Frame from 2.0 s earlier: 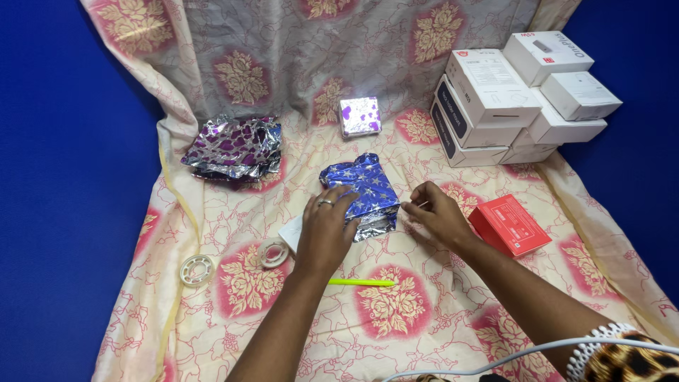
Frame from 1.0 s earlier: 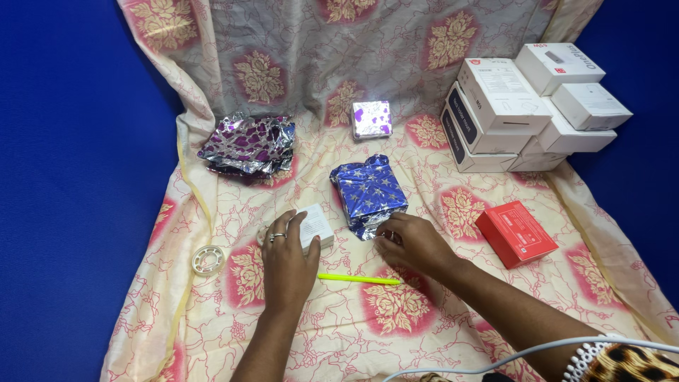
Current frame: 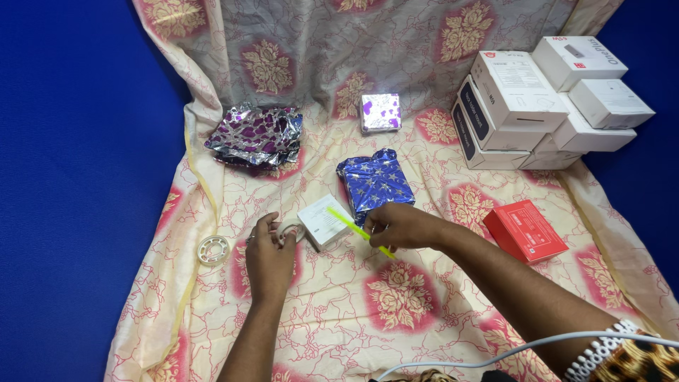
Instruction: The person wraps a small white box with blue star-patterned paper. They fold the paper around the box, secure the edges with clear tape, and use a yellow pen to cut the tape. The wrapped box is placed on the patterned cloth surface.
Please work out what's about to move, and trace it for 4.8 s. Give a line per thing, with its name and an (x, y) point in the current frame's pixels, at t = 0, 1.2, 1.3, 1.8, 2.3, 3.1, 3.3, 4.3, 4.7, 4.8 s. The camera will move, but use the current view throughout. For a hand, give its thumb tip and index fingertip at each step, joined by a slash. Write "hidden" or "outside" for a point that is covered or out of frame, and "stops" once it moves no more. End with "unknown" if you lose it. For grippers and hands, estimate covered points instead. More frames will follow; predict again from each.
yellow pen: (361, 232) (317, 190) (318, 190) (311, 198) (311, 197) (310, 204) (310, 215) (376, 258) (381, 268) (392, 270)
clear tape roll: (289, 232) (277, 248) (277, 248) (277, 252) (278, 253) (282, 254) (273, 255) (291, 252) (301, 253) (306, 252)
small white box: (324, 222) (319, 234) (319, 233) (317, 238) (316, 237) hidden hidden (316, 222) stops
left hand: (292, 233)/(276, 216) (292, 240)/(292, 249) (288, 245)/(286, 249) (290, 244)/(287, 248) (291, 245)/(289, 249) (294, 242)/(290, 248) (284, 241)/(285, 245) (310, 250)/(301, 247) (316, 255)/(306, 241) (322, 255)/(313, 241)
right hand: (372, 245)/(371, 239) (305, 214)/(304, 207) (305, 215)/(305, 207) (303, 227)/(303, 215) (300, 226)/(300, 214) (301, 236)/(306, 221) (302, 241)/(302, 229) (388, 283)/(396, 281) (377, 264)/(399, 266) (350, 235)/(365, 233)

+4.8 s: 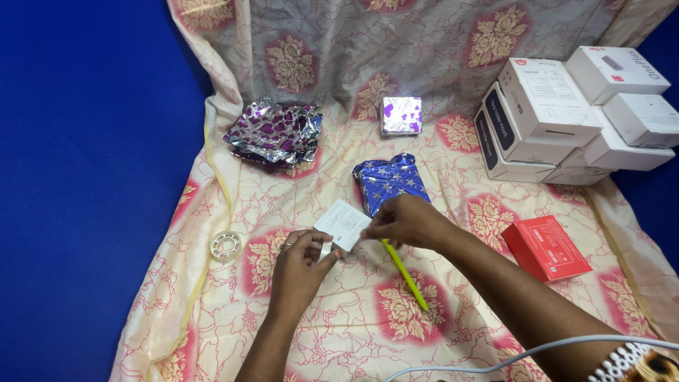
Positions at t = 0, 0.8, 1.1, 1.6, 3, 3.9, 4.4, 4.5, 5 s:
clear tape roll: (323, 251) (334, 244) (338, 235) (343, 235) (334, 251) (347, 241) stops
small white box: (343, 225) (343, 225) (343, 225) (343, 225) (343, 225) (343, 225) (343, 225) (343, 225) (373, 220)
left hand: (338, 256)/(330, 241) (340, 253)/(334, 237) (333, 245)/(320, 213) (337, 239)/(322, 226) (316, 238)/(321, 239) (320, 220)/(326, 229) (348, 202)/(352, 205) (348, 208)/(351, 211) (365, 221)/(363, 225)
right hand: (367, 237)/(382, 235) (343, 236)/(341, 235) (342, 228)/(346, 227) (341, 232)/(346, 229) (341, 234)/(345, 226) (339, 235)/(336, 215) (343, 227)/(344, 215) (356, 224)/(348, 208) (388, 219)/(382, 219)

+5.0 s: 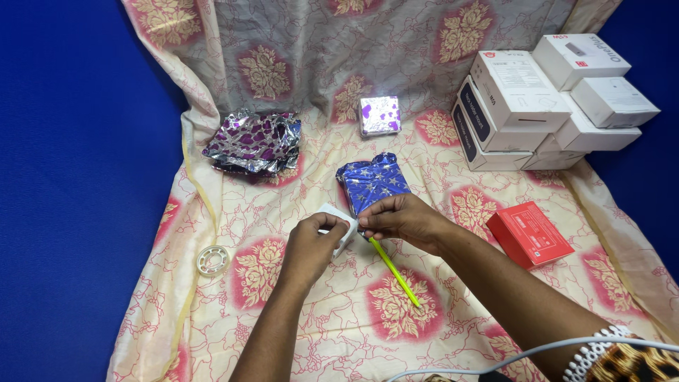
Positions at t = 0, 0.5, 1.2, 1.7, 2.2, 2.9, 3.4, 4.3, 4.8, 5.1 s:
yellow pen: (395, 272) (395, 272) (395, 272) (405, 259) (411, 274) stops
small white box: (338, 226) (318, 227) (306, 216) stops
left hand: (344, 225)/(343, 229) (368, 241)/(361, 208) (318, 239)/(333, 213) (361, 245)/(379, 212) (358, 230)/(379, 206) (370, 238)/(370, 220) (366, 235)/(371, 228) (374, 239)/(374, 228) (369, 225)/(375, 205) (367, 222)/(377, 196)
right hand: (368, 220)/(363, 221) (396, 207)/(389, 203) (403, 238)/(409, 230) (399, 267)/(406, 255) (400, 264)/(404, 251) (421, 236)/(420, 223) (418, 236)/(419, 222) (417, 234)/(427, 220) (417, 235)/(422, 222) (418, 232)/(421, 214)

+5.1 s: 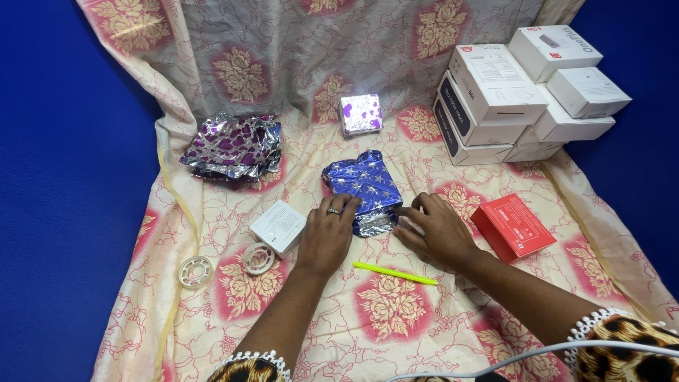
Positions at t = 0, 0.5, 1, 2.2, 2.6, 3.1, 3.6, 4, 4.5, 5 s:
left hand: (347, 225)/(356, 199) (353, 233)/(358, 210) (357, 239)/(353, 218) (357, 234)/(355, 219) (353, 226)/(350, 222) (353, 225)/(349, 223) (353, 227)/(349, 222) (354, 229)/(351, 221) (353, 223)/(352, 197) (352, 222)/(353, 198)
right hand: (398, 232)/(401, 214) (396, 232)/(396, 218) (394, 224)/(400, 215) (396, 217)/(397, 212) (395, 223)/(397, 215) (391, 231)/(395, 210) (389, 228)/(396, 215) (391, 223)/(396, 215) (392, 217)/(394, 210) (396, 217)/(401, 199)

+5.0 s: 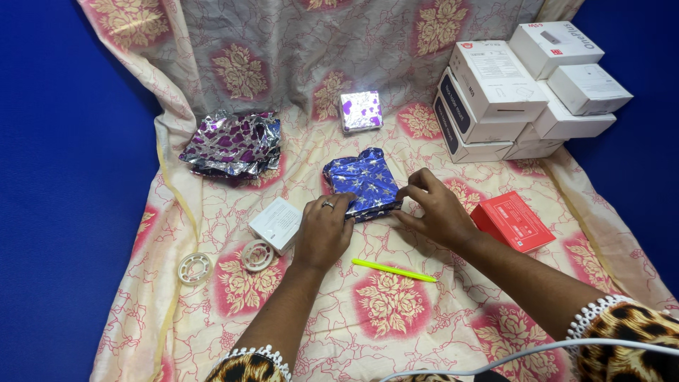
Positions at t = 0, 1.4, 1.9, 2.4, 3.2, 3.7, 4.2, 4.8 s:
left hand: (351, 220)/(352, 195) (350, 220)/(351, 196) (364, 228)/(353, 191) (365, 219)/(358, 189) (365, 219)/(353, 171) stops
right hand: (396, 215)/(400, 196) (390, 213)/(391, 193) (390, 212)/(390, 194) (390, 213)/(390, 194) (395, 209)/(386, 187) (382, 224)/(380, 215) (384, 224)/(384, 219) (378, 220)/(381, 207)

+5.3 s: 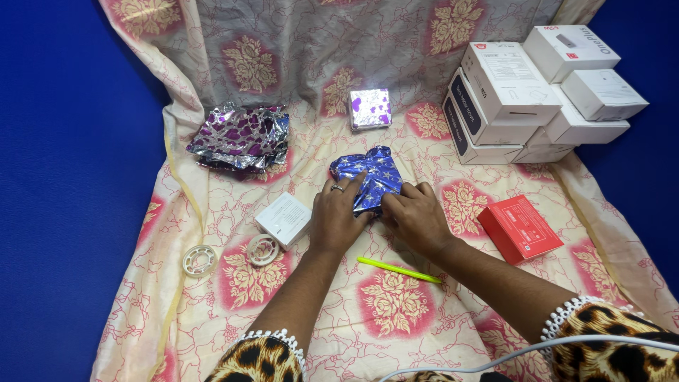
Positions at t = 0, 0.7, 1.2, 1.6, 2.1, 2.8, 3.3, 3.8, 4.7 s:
box wrapped in blue star paper: (367, 180) (367, 180) (367, 180) (366, 180) (364, 180) (369, 183) (379, 207) (375, 218) (375, 210)
left hand: (371, 216)/(362, 169) (370, 216)/(364, 170) (370, 217)/(364, 171) (370, 218)/(364, 171) (370, 218)/(362, 173) (364, 208)/(358, 174) (362, 188)/(357, 192) (370, 207)/(347, 197) (378, 239)/(366, 188)
right hand: (384, 217)/(390, 212) (385, 217)/(390, 211) (386, 211)/(392, 207) (386, 209)/(392, 202) (387, 209)/(391, 198) (399, 185)/(409, 177) (409, 159)/(404, 164) (394, 198)/(403, 184) (393, 208)/(392, 189)

